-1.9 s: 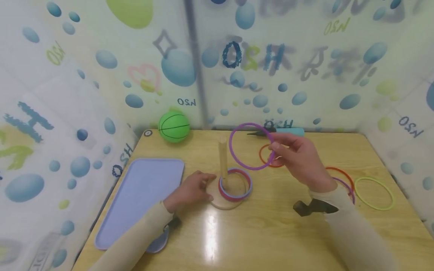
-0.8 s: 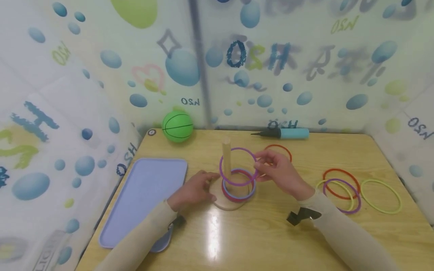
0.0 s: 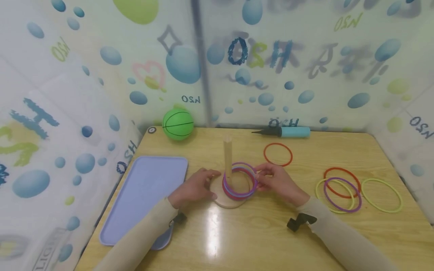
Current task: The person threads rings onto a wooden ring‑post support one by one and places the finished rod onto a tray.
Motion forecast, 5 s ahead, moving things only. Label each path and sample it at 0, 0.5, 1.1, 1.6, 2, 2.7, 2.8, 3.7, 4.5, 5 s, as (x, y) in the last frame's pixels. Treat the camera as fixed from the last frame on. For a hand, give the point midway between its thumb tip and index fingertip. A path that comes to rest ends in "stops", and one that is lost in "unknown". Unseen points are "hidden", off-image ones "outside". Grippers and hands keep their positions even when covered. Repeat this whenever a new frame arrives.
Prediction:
red plastic ring: (278, 154) (278, 154) (278, 154) (278, 154) (279, 155) (275, 158) (275, 157) (265, 150) (255, 135) (232, 152)
right hand: (251, 174) (251, 177) (260, 163) (274, 148) (282, 147) (283, 153) (283, 153) (273, 143) (271, 132) (247, 146)

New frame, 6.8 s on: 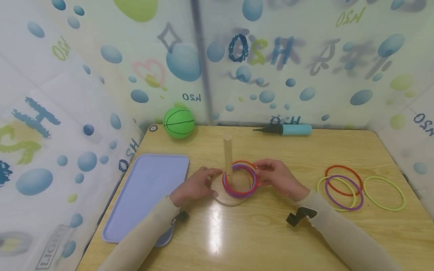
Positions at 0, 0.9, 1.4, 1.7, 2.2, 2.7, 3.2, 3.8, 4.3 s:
purple plastic ring: (344, 192) (344, 192) (344, 192) (344, 192) (344, 192) (344, 192) (344, 192) (328, 184) (311, 172)
right hand: (250, 169) (257, 168) (272, 172) (286, 172) (320, 169) (344, 171) (343, 178) (334, 175) (320, 166)

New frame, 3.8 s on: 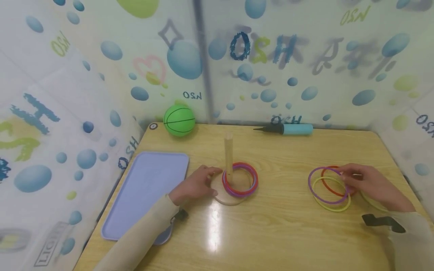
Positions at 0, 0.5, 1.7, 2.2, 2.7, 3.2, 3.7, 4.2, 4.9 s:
purple plastic ring: (329, 185) (312, 173) (251, 142) (231, 150) (237, 162) (242, 173) (241, 178) stops
right hand: (335, 175) (321, 167) (268, 143) (246, 150) (249, 160) (253, 169) (253, 174) (254, 172) (279, 167)

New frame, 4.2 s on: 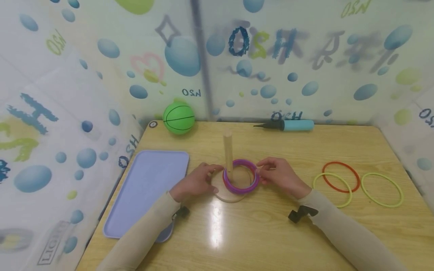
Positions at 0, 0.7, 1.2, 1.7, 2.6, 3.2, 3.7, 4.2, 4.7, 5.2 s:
yellow plastic ring: (332, 190) (332, 190) (332, 190) (332, 190) (332, 190) (328, 182) (322, 175) (317, 169) (300, 156) (276, 143)
right hand: (254, 169) (280, 164) (311, 162) (334, 165) (333, 176) (335, 171) (332, 167) (326, 162) (313, 150) (292, 139)

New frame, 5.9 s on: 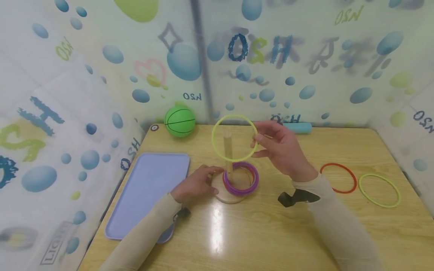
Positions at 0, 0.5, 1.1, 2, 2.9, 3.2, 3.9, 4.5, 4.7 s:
yellow plastic ring: (235, 138) (232, 154) (239, 166) (241, 176) stops
right hand: (251, 132) (244, 147) (249, 158) (251, 168) (256, 167) (270, 161) (320, 155) (333, 164) (331, 165)

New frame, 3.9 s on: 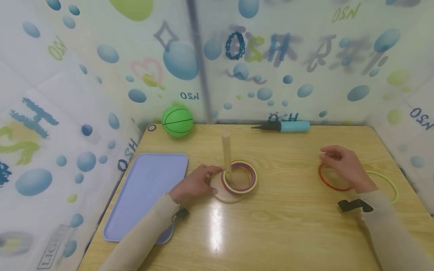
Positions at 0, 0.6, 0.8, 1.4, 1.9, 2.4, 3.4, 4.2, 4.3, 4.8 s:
red plastic ring: (337, 176) (337, 177) (334, 179) (306, 166) (281, 154) (248, 138) (237, 167) (240, 172) stops
right hand: (318, 154) (331, 162) (329, 163) (314, 158) (293, 149) (264, 135) (247, 159) (251, 165) (254, 164) (280, 165)

